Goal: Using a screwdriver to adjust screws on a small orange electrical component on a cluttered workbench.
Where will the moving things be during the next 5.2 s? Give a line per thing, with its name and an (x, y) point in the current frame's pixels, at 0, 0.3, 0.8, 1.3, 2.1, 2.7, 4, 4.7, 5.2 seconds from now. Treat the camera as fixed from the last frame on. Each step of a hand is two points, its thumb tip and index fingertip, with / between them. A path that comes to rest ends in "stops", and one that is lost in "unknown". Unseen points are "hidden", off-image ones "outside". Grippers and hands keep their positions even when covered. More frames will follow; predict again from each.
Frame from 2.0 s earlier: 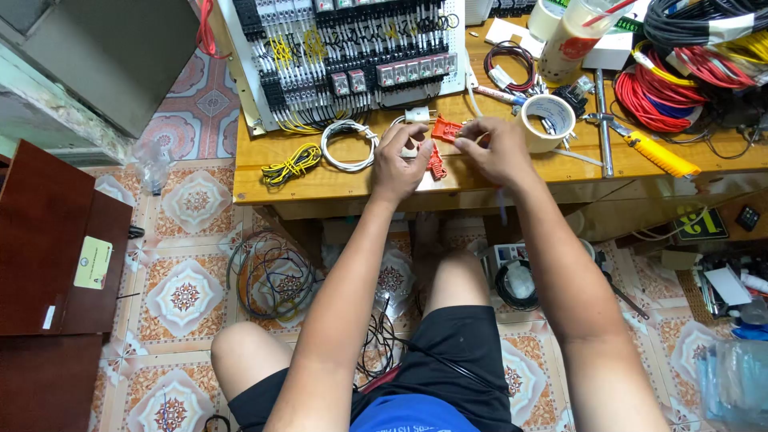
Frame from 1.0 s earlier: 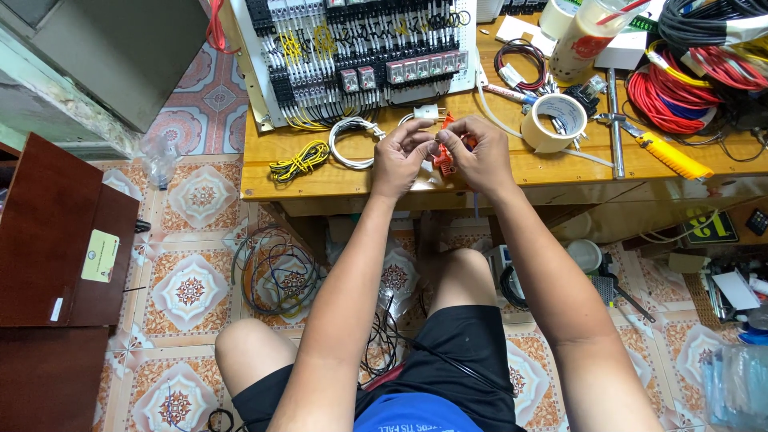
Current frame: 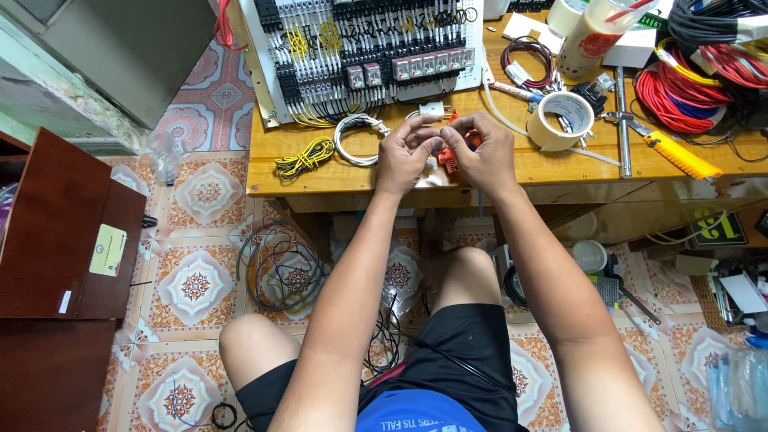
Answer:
orange and blue screwdriver: (479, 180) (478, 180) (477, 179) (476, 179) (475, 175) (477, 179) (500, 142) stops
right hand: (444, 127)/(450, 128) (444, 130)/(448, 128) (443, 131)/(448, 127) (443, 130)/(447, 129) (445, 129)/(447, 130) (478, 150)/(464, 127) (535, 137)/(538, 138) (527, 144)/(533, 145) (519, 142)/(528, 141)

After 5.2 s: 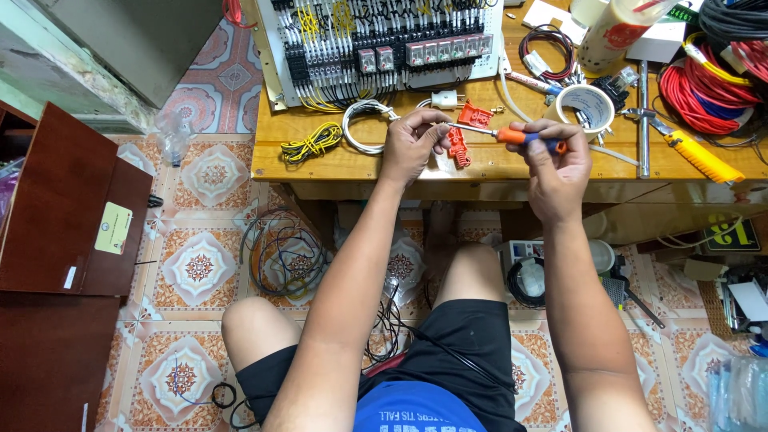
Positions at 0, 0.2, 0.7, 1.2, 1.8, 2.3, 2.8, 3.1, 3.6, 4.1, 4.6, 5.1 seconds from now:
orange and blue screwdriver: (511, 137) (512, 137) (511, 148) (537, 119) (521, 106) (481, 116) (481, 118) (477, 119) stops
small brass plug pin: (497, 110) (497, 110) (497, 110) (497, 110) (498, 105) (447, 121) stops
left hand: (448, 125)/(451, 119) (449, 127)/(452, 122) (449, 132)/(451, 125) (429, 115)/(439, 106) (431, 125)/(446, 112) (456, 122)/(453, 104) (450, 122)/(443, 109) (455, 126)/(448, 109) (451, 123)/(442, 105) stops
right hand: (536, 136)/(545, 136) (532, 141)/(542, 134) (534, 130)/(524, 145) (518, 124)/(518, 112) (500, 103)/(500, 95) (447, 119)/(447, 110) (451, 118)/(453, 111) (459, 115)/(457, 112) (453, 110)/(455, 113) (455, 117)/(456, 116) stops

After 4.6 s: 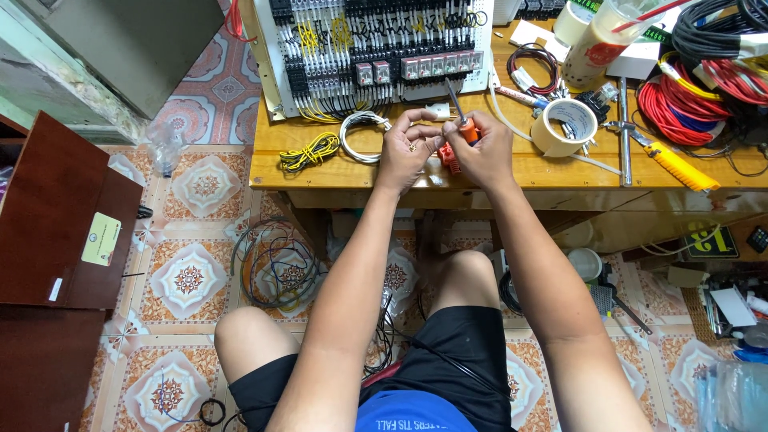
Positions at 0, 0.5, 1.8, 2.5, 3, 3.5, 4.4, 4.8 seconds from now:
orange and blue screwdriver: (468, 130) (468, 130) (471, 128) (501, 157) stops
left hand: (448, 136)/(435, 112) (447, 136)/(436, 112) (448, 131)/(444, 113) (440, 128)/(439, 121) (443, 133)/(444, 127) (443, 134)/(443, 126) (440, 137)/(440, 135) (441, 140)/(440, 138)
right hand: (453, 125)/(455, 128) (453, 128)/(454, 128) (448, 131)/(459, 122) (507, 160)/(516, 153) (504, 163)/(512, 157) (499, 167)/(510, 152) (499, 161)/(505, 150) (500, 159)/(506, 147)

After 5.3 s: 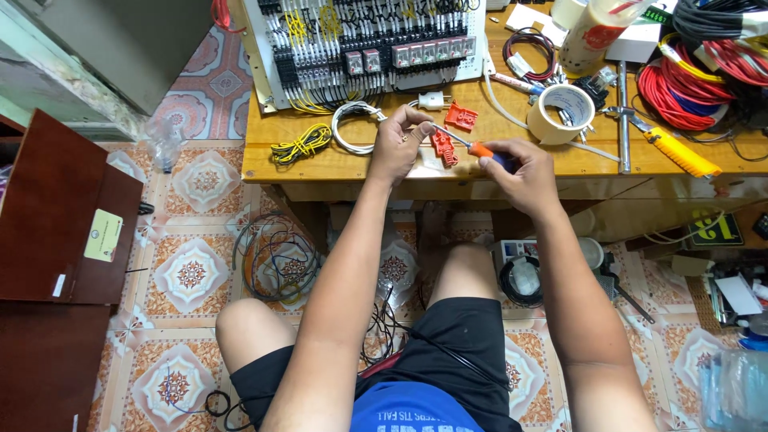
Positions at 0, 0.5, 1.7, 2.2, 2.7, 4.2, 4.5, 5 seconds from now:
orange and blue screwdriver: (481, 151) (500, 135) stops
orange plug housing half: (461, 118) (461, 118) (461, 118) (461, 118) (461, 118) (464, 107) (438, 108) (429, 113)
left hand: (431, 122)/(430, 117) (433, 118)/(433, 109) (441, 125)/(439, 116) (410, 119)/(425, 103) (413, 111)/(422, 102) (428, 114)/(428, 104) (420, 107)/(429, 100) (428, 112)/(429, 99)
right hand: (480, 159)/(483, 145) (500, 139)/(507, 125) (442, 129)/(440, 120) (485, 113)/(482, 106) (492, 104)/(482, 98) (465, 113)/(470, 98) (437, 114)/(445, 97) (425, 122)/(436, 104)

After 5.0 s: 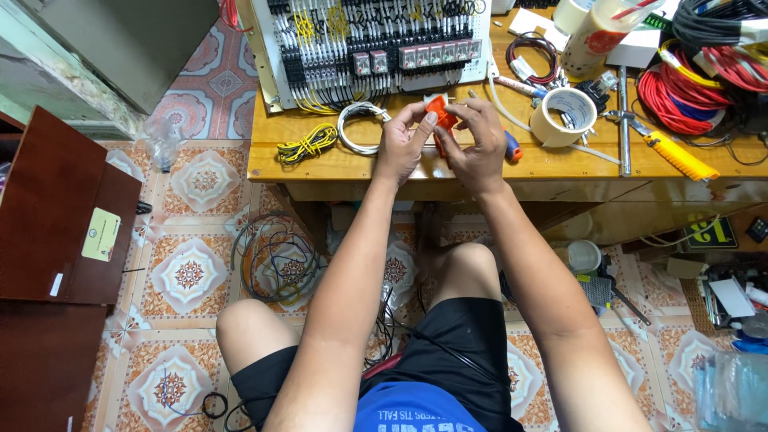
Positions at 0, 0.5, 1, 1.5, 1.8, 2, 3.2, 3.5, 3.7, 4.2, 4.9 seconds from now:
orange plug housing half: (440, 114) (437, 117) (433, 118) (435, 121) (437, 121) (438, 119) (439, 120) (438, 124) (439, 127) (440, 130) (442, 134)
small brass plug pin: hidden hidden (470, 115) (468, 113) (465, 114) (461, 117) (448, 114) (447, 116) (446, 119) hidden hidden
right hand: (435, 123)/(447, 105) (469, 109)/(465, 104) (474, 116)/(478, 106) (472, 116)/(478, 109) (472, 117)/(475, 110) (468, 117)/(470, 111) (451, 115)/(459, 109) (453, 116)/(455, 111) (450, 118)/(451, 114) (452, 125)/(450, 119) (447, 126)/(448, 115)

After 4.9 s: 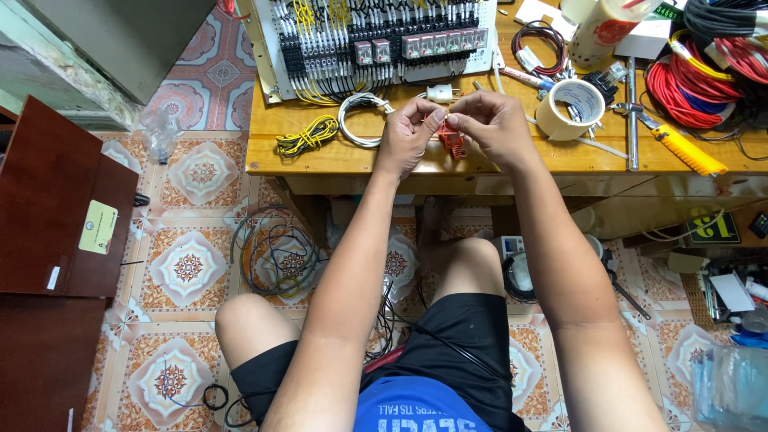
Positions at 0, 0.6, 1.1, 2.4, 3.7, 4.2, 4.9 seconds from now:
orange plug housing half: (444, 126) (444, 124) (444, 123) (452, 120) (455, 125) (435, 101) (426, 92)
small brass plug pin: hidden hidden (453, 113) (456, 111) (453, 113) (438, 103) (418, 89)
left hand: (446, 108)/(447, 103) (445, 108)/(443, 100) (428, 105)/(444, 112) (436, 110)/(448, 110) (455, 138)/(455, 105) (442, 114)/(430, 86) (428, 102)/(419, 81)
right hand: (449, 118)/(451, 107) (449, 114)/(453, 104) (455, 116)/(458, 110) (468, 105)/(460, 101) (459, 98)/(458, 90) (478, 97)/(478, 92) (424, 141)/(424, 124)

